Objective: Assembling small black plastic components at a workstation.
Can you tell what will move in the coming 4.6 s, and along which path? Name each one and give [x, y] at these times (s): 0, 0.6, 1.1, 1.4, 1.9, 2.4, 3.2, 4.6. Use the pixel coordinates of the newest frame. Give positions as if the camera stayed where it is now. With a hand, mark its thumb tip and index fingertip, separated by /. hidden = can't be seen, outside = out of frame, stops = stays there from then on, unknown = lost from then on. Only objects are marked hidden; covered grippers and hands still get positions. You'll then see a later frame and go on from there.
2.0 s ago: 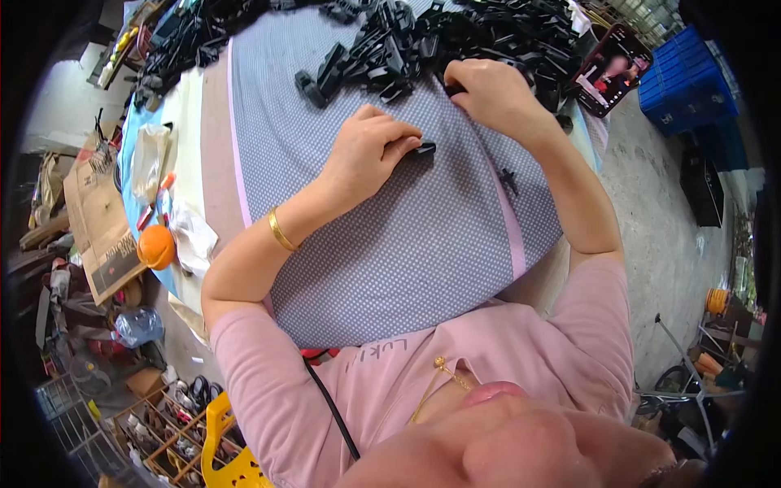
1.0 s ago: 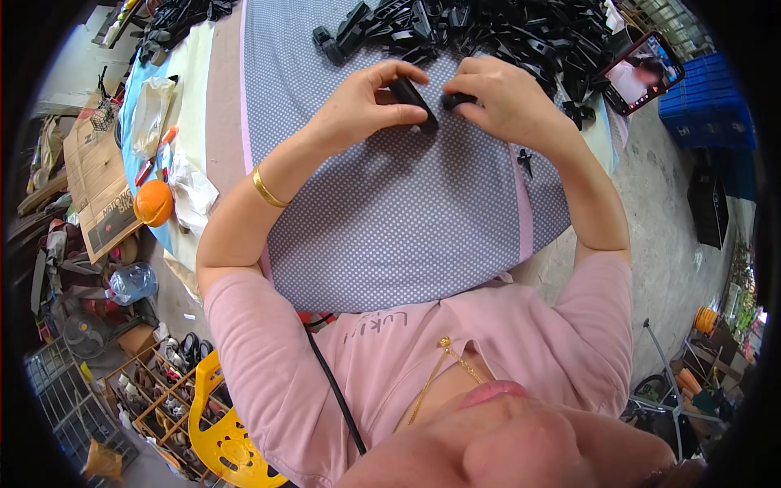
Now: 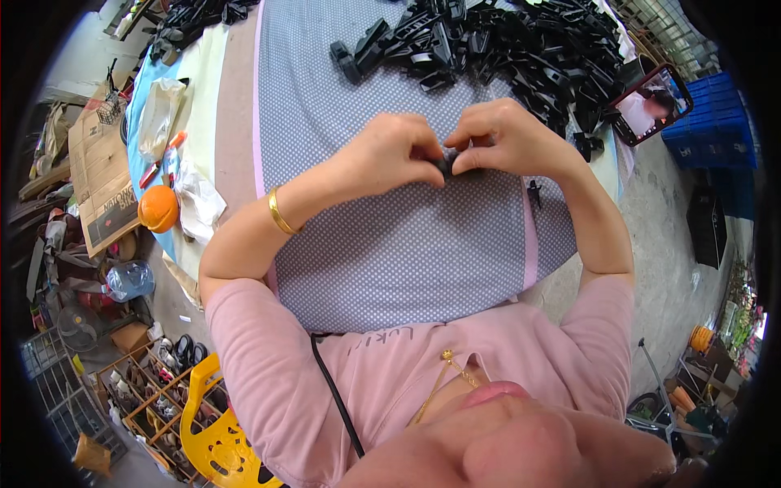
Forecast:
black plastic clip body: [442, 165] [465, 208] stops
black plastic clip body: hidden [369, 58] [440, 121] [439, 124] [439, 124] [457, 192] stops
black plastic clip body: hidden hidden [375, 46] [375, 46] [375, 46] [391, 73] [418, 121] [462, 164]
small black plastic lever: hidden [460, 105] [481, 109] [487, 113] [467, 119] hidden hidden hidden
small black plastic lever: hidden hidden hidden hidden hidden [486, 68] [466, 120] hidden
left hand: [437, 180]/[433, 160] [369, 63]/[363, 52] [425, 134]/[424, 118] [423, 132]/[422, 113] [425, 131]/[423, 114] [415, 88]/[407, 65] [437, 152]/[425, 126] [445, 165]/[431, 143]
right hand: [463, 165]/[452, 147] [465, 111]/[452, 90] [485, 111]/[482, 97] [497, 118]/[494, 99] [478, 128]/[472, 108] [480, 80]/[490, 58] [471, 128]/[465, 109] [468, 132]/[469, 112]

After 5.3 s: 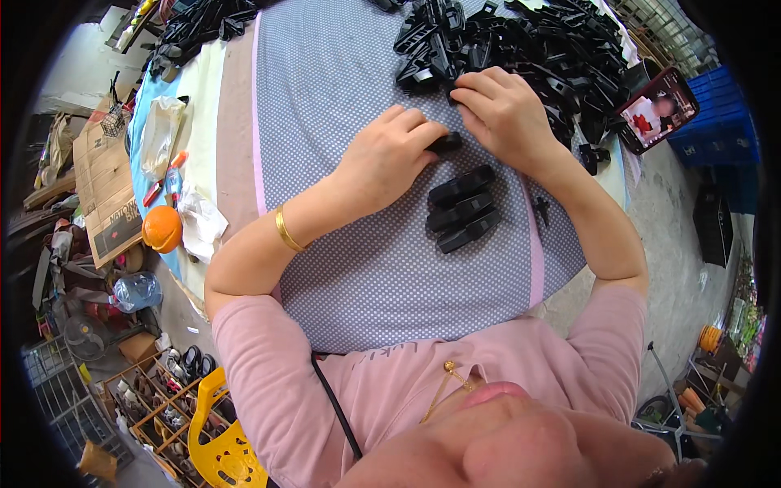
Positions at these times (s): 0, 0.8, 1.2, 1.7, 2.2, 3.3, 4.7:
black plastic clip body: [442, 144] [420, 140] [426, 137] [445, 207] stops
black plastic clip body: hidden hidden [416, 80] [419, 83] [405, 104] [440, 186] [432, 132]
small black plastic lever: [454, 94] [456, 131] [455, 131] hidden hidden hidden hidden
small black plastic lever: hidden hidden hidden hidden [438, 95] [471, 176] [471, 176]
small black plastic lever: hidden hidden hidden hidden hidden [470, 81] [462, 112]
left hand: [427, 155]/[435, 134] [424, 154]/[422, 133] [415, 150]/[411, 130] [421, 110]/[422, 87] [404, 117]/[399, 96] [429, 188]/[437, 174] [422, 138]/[424, 122]
right hand: [468, 109]/[460, 94] [449, 147]/[441, 123] [466, 141]/[459, 119] [462, 100]/[458, 84] [449, 103]/[433, 80] [483, 90]/[468, 73] [475, 115]/[459, 100]

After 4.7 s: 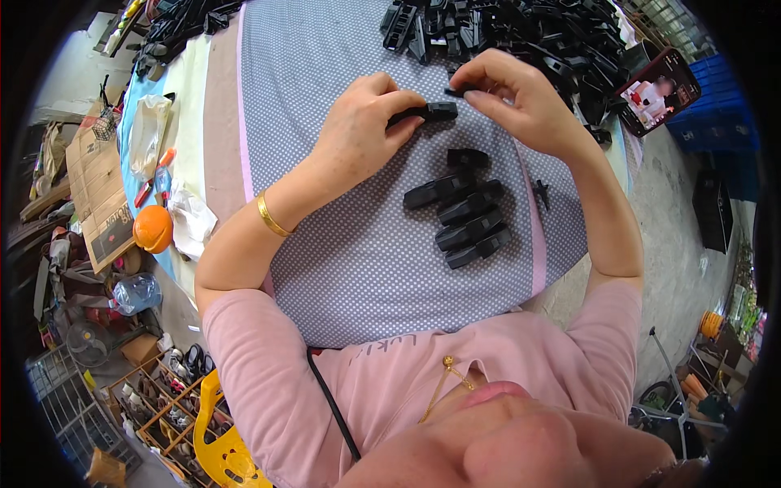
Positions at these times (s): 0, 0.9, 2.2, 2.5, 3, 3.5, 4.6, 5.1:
black plastic clip body: [425, 113] [422, 113] [437, 185] stops
black plastic clip body: hidden hidden [406, 76] [425, 107] [429, 108] [438, 117] [468, 155] [468, 155]
small black plastic lever: [467, 159] [467, 159] [467, 102] [449, 90] [461, 106] hidden hidden hidden
small black plastic lever: [455, 91] [444, 109] hidden hidden hidden hidden hidden hidden
left hand: [414, 120]/[416, 104] [419, 120]/[411, 106] [369, 69]/[385, 65] [406, 110]/[407, 91] [405, 113]/[406, 96] [420, 127]/[418, 110] [396, 90]/[393, 73] [413, 101]/[403, 88]
right hand: [469, 94]/[452, 79] [452, 114]/[443, 95] [473, 116]/[469, 100] [455, 103]/[444, 77] [470, 120]/[462, 96] [451, 125]/[446, 105] [465, 84]/[464, 65] [457, 85]/[455, 67]

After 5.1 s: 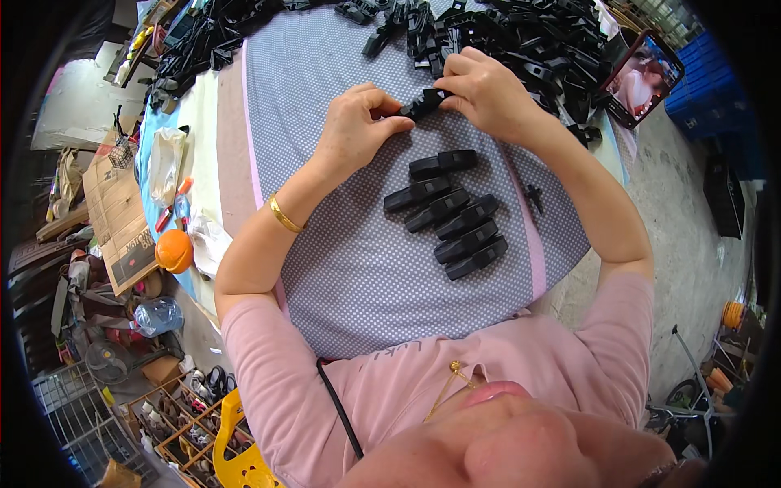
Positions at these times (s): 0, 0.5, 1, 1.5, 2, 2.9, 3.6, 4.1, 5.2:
black plastic clip body: [412, 110] [416, 115] [448, 157] stops
black plastic clip body: hidden hidden hidden [419, 120] [415, 119] [443, 150] stops
black plastic clip body: hidden hidden hidden hidden hidden [425, 50] [407, 116] [417, 122] [433, 139]
small black plastic lever: [436, 95] [431, 113] hidden hidden hidden hidden hidden hidden hidden
small black plastic lever: hidden hidden [494, 65] [431, 90] [444, 109] hidden hidden hidden hidden
small black plastic lever: hidden hidden hidden hidden hidden [489, 87] [442, 109] hidden hidden
left hand: [404, 123]/[395, 112] [410, 129]/[403, 115] [381, 41]/[364, 16] [405, 133]/[404, 99] [406, 133]/[401, 116] [406, 49]/[430, 38] [404, 129]/[398, 111] [411, 134]/[407, 118] [391, 99]/[398, 76]
right hand: [443, 103]/[440, 86] [438, 120]/[435, 100] [492, 69]/[494, 51] [440, 105]/[427, 78] [457, 112]/[451, 95] [488, 96]/[488, 75] [447, 117]/[437, 95] [436, 118]/[431, 98] [503, 91]/[497, 78]

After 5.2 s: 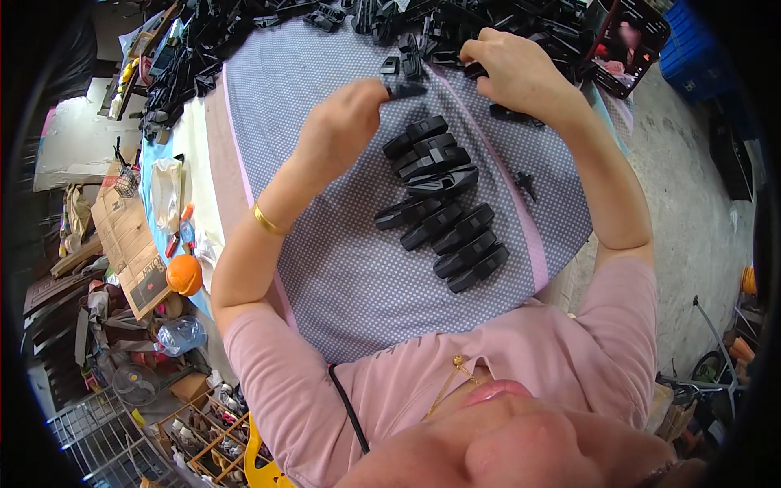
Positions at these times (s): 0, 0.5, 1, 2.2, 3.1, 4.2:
black plastic clip body: [404, 90] [388, 123] [394, 117] [421, 139] hidden hidden
black plastic clip body: hidden hidden hidden [396, 64] [404, 92] [400, 105]
small black plastic lever: [473, 70] [407, 97] [429, 98] hidden hidden hidden
small black plastic lever: hidden hidden hidden [447, 58] [429, 86] [430, 94]
left hand: [368, 103]/[371, 80] [391, 134]/[388, 115] [389, 125]/[383, 111] [399, 80]/[376, 75] [384, 99]/[382, 88] [388, 113]/[381, 99]
right hand: [483, 78]/[476, 65] [421, 104]/[400, 79] [446, 100]/[437, 84] [454, 66]/[439, 44] [428, 100]/[418, 79] [435, 98]/[429, 80]

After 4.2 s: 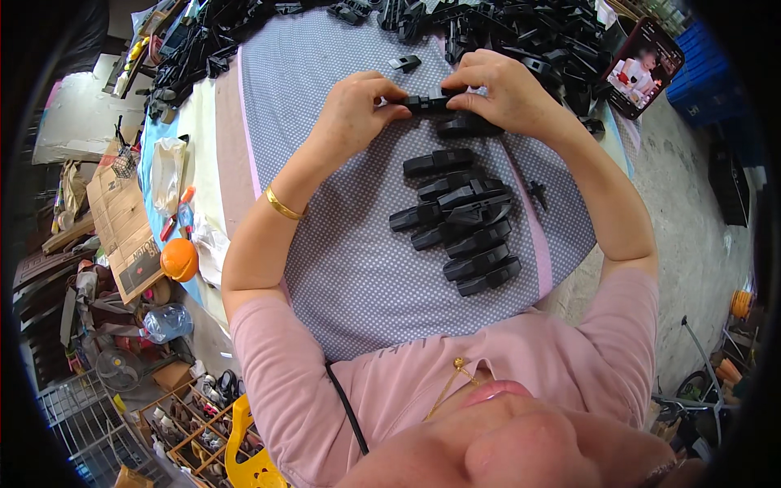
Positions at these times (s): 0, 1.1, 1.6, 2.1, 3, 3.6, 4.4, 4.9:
black plastic clip body: [417, 105] [444, 182] stops
black plastic clip body: hidden [421, 27] [388, 75] [387, 95] [390, 119] [398, 141] [429, 155] [434, 160]
black plastic clip body: hidden hidden hidden hidden [411, 89] [411, 89] [411, 89] [411, 114]
small black plastic lever: hidden hidden hidden hidden [422, 154] [425, 135] hidden hidden
left hand: [406, 111]/[401, 96] [435, 19]/[431, 11] [379, 84]/[390, 53] [387, 101]/[384, 66] [387, 129]/[381, 109] [399, 156]/[395, 135] [413, 163]/[409, 144] [402, 125]/[409, 99]
right hand: [455, 101]/[450, 83] [427, 95]/[417, 69] [425, 98]/[413, 77] [416, 103]/[397, 80] [431, 163]/[428, 150] [430, 146]/[430, 127] [453, 140]/[451, 114] [489, 92]/[495, 73]

